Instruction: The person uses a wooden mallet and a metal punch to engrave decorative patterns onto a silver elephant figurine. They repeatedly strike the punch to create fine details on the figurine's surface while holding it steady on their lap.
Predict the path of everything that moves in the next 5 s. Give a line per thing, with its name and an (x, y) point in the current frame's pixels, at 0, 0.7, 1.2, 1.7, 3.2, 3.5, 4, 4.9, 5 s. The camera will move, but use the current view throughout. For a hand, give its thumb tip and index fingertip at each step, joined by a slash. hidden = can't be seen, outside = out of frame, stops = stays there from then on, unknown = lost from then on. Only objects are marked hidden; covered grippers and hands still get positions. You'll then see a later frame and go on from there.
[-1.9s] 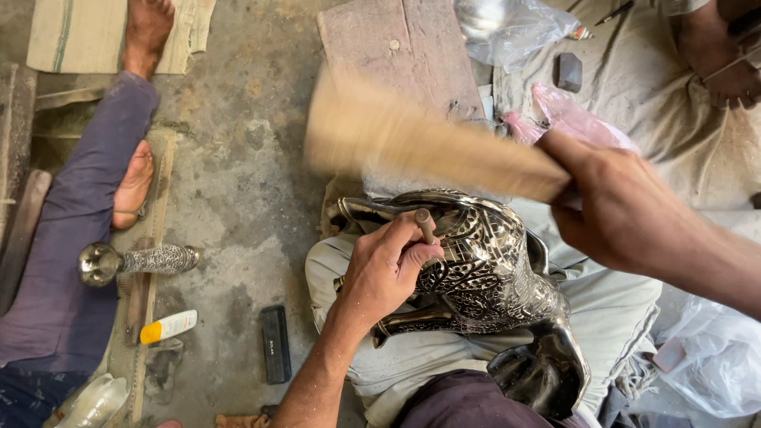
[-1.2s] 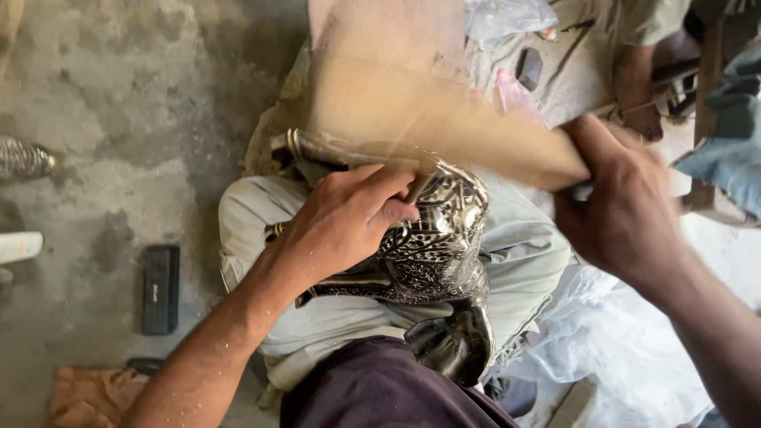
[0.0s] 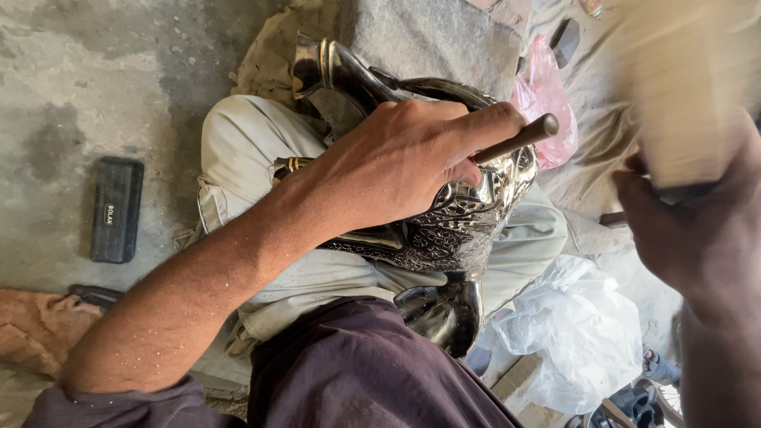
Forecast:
wooden stick mallet: (680, 101) (587, 93) (687, 65) (600, 60) (510, 53) (509, 103) (503, 72) (511, 124) (523, 25)
metal punch: (511, 141) (487, 137) (441, 123) (446, 118) (461, 136) (461, 151) (460, 152) (459, 166) (463, 159)
left hand: (482, 179)/(528, 129) (469, 168)/(486, 133) (467, 155)/(446, 130) (466, 157)/(445, 134) (476, 167)/(455, 154) (474, 172)/(457, 154) (474, 177)/(454, 158) (474, 186)/(458, 167) (475, 187)/(462, 165)
right hand: (611, 174)/(636, 166) (622, 183)/(661, 161) (632, 173)/(655, 142) (659, 132)/(667, 77) (670, 155)/(695, 92) (665, 155)/(675, 109) (652, 156)/(676, 107) (650, 166)/(662, 118) (651, 178)/(662, 137)

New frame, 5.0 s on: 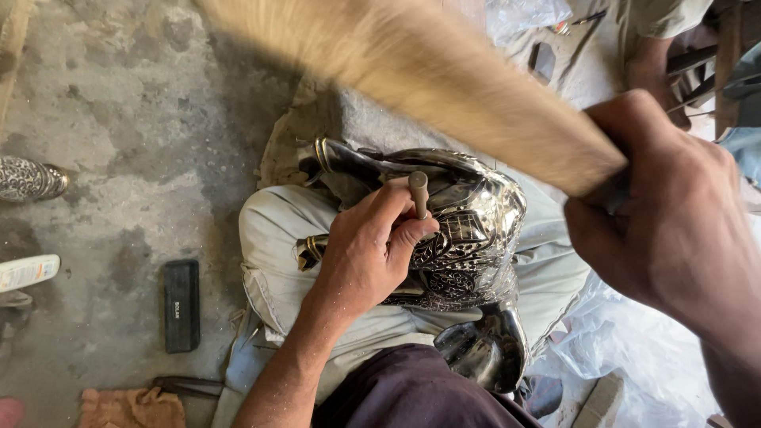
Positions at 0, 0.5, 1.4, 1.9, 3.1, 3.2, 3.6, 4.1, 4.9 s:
wooden stick mallet: (446, 77) (458, 161) (441, 148) (388, 168) (481, 131) (481, 111) (638, 97) (597, 137) (586, 151)
metal punch: (421, 200) (424, 209) (393, 214) (395, 219) (361, 192) (382, 185) (470, 179) (466, 178) (463, 189)
left hand: (437, 221)/(421, 205) (438, 226)/(427, 203) (418, 221)/(401, 219) (418, 226)/(402, 221) (392, 205)/(367, 181) (408, 200)/(387, 170) (459, 211)/(472, 174) (457, 207)/(467, 175) (454, 217)/(466, 186)
right hand: (597, 181)/(595, 144) (599, 186)/(588, 145) (599, 181)/(587, 124) (543, 168)/(524, 127) (610, 191)/(611, 141) (610, 179)/(624, 134) (608, 197)/(643, 143) (630, 188)/(657, 144) (627, 188)/(635, 169)

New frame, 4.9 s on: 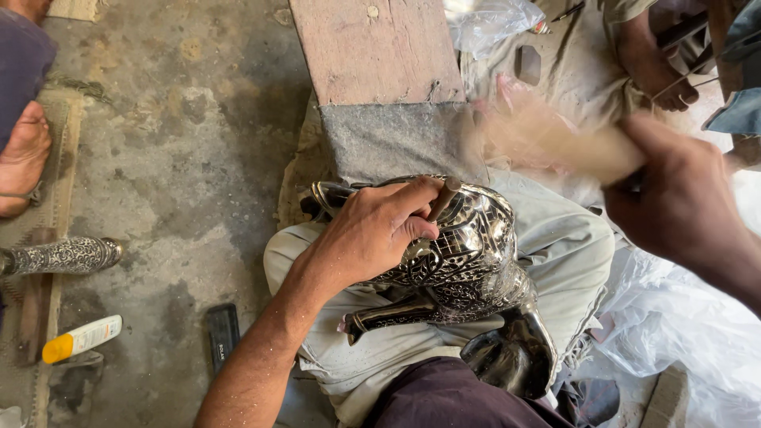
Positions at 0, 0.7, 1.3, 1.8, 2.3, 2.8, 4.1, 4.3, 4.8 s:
wooden stick mallet: (565, 143) (694, 95) (611, 121) (616, 108) (674, 105) (615, 99) (599, 79) (575, 83) (609, 75)
metal punch: (441, 201) (439, 203) (429, 210) (433, 210) (437, 203) (422, 202) (403, 186) stops
left hand: (437, 228)/(444, 197) (432, 228)/(441, 194) (433, 236)/(434, 204) (428, 232)/(436, 199) (434, 223)/(438, 191) (420, 223)/(421, 190) (413, 214)/(398, 183) stops
right hand: (614, 172)/(616, 152) (603, 183)/(604, 166) (598, 200)/(600, 180) (622, 182)/(609, 161) (587, 189)/(593, 171) (580, 194)/(587, 180) (594, 146)/(600, 143) (599, 141)/(602, 141) (631, 121)/(632, 125)

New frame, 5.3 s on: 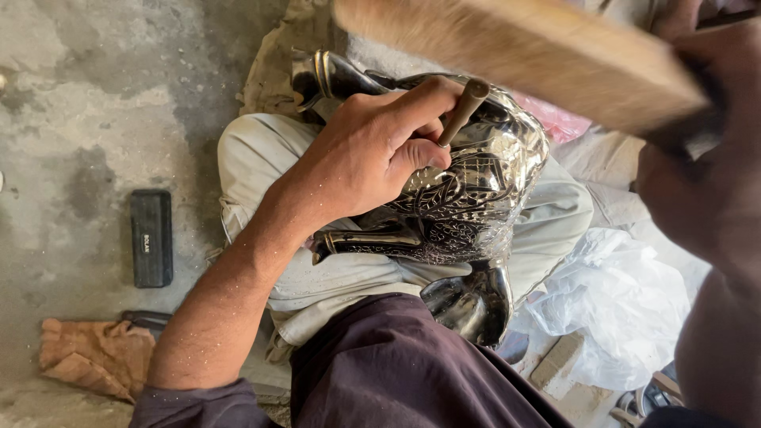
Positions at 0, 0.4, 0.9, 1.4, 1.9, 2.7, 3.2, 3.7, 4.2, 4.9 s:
wooden stick mallet: (547, 57) (691, 61) (702, 64) (699, 30) outside (617, 178) (504, 277) (559, 225) (568, 211) (565, 182)
metal punch: (460, 115) (461, 110) (462, 102) (424, 112) (429, 118) (323, 179) (270, 232) (339, 266) (409, 219) (499, 128)
engraved silver elephant figurine: (459, 208) (459, 208) (459, 208) (459, 208) (459, 208) (459, 208) (414, 195) (444, 169) (436, 191) (436, 191)
left hand: (454, 156)/(461, 107) (454, 152)/(461, 99) (453, 148)/(455, 99) (444, 145)/(424, 119) (450, 152)/(425, 129) (356, 196)/(338, 177) (294, 243)/(275, 223) (365, 294)/(344, 269) (439, 242)/(426, 220) (497, 158)/(514, 121)
right hand: (664, 123)/(680, 81) (658, 122)/(668, 67) (645, 122)/(644, 115) (641, 102)/(647, 66) (636, 73)/(620, 14) (563, 252)/(592, 234) (473, 304)/(491, 282) (526, 252)/(525, 247) (540, 247)/(561, 242) (576, 207)/(581, 191)

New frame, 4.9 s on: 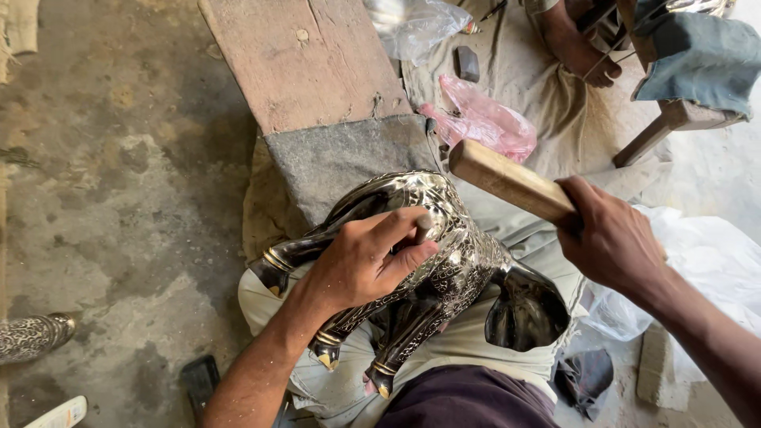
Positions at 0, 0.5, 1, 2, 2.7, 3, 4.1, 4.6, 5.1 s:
wooden stick mallet: (541, 197) (646, 109) (580, 180) (583, 218) (573, 196) (585, 218) (576, 200) (620, 189) (572, 215)
metal punch: (422, 231) (413, 228) (415, 229) (440, 239) (438, 236) (437, 240) (436, 253) (432, 230) (429, 246)
left hand: (435, 251)/(430, 220) (428, 241)/(423, 212) (427, 239)/(425, 206) (450, 251)/(449, 224) (450, 248)/(445, 228) (450, 257)/(447, 236) (455, 261)/(450, 239) (448, 247)/(441, 220) (450, 253)/(448, 226)
right hand: (563, 215)/(561, 197) (565, 197)/(571, 182) (595, 169)/(590, 163) (588, 225)/(589, 202) (603, 207)/(600, 189) (590, 218)/(586, 197) (584, 243)/(592, 222) (589, 241)/(613, 201) (580, 212)/(578, 198)

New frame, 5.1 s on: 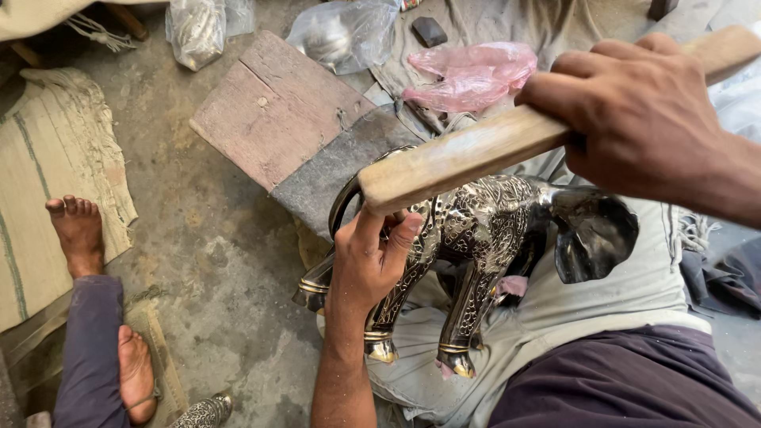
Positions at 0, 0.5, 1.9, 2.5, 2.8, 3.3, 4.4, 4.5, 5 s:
wooden stick mallet: (547, 125) (487, 120) (446, 110) (478, 149) (427, 109) (470, 144) (463, 137) (425, 120) (445, 20)
metal punch: (396, 219) (390, 208) (380, 224) (387, 225) stops
left hand: (417, 217)/(407, 195) (412, 215)/(400, 189) (402, 228)/(392, 220) (404, 226)/(401, 214) (401, 229)/(390, 215) (404, 227)/(395, 214) stops
right hand: (556, 117)/(542, 104) (555, 134)/(521, 105) (532, 156)/(510, 101) (506, 141)/(473, 122) (507, 147)/(471, 113) (514, 138)/(483, 127) (508, 116)/(472, 121) (508, 135)/(479, 120) (485, 149)/(475, 127)

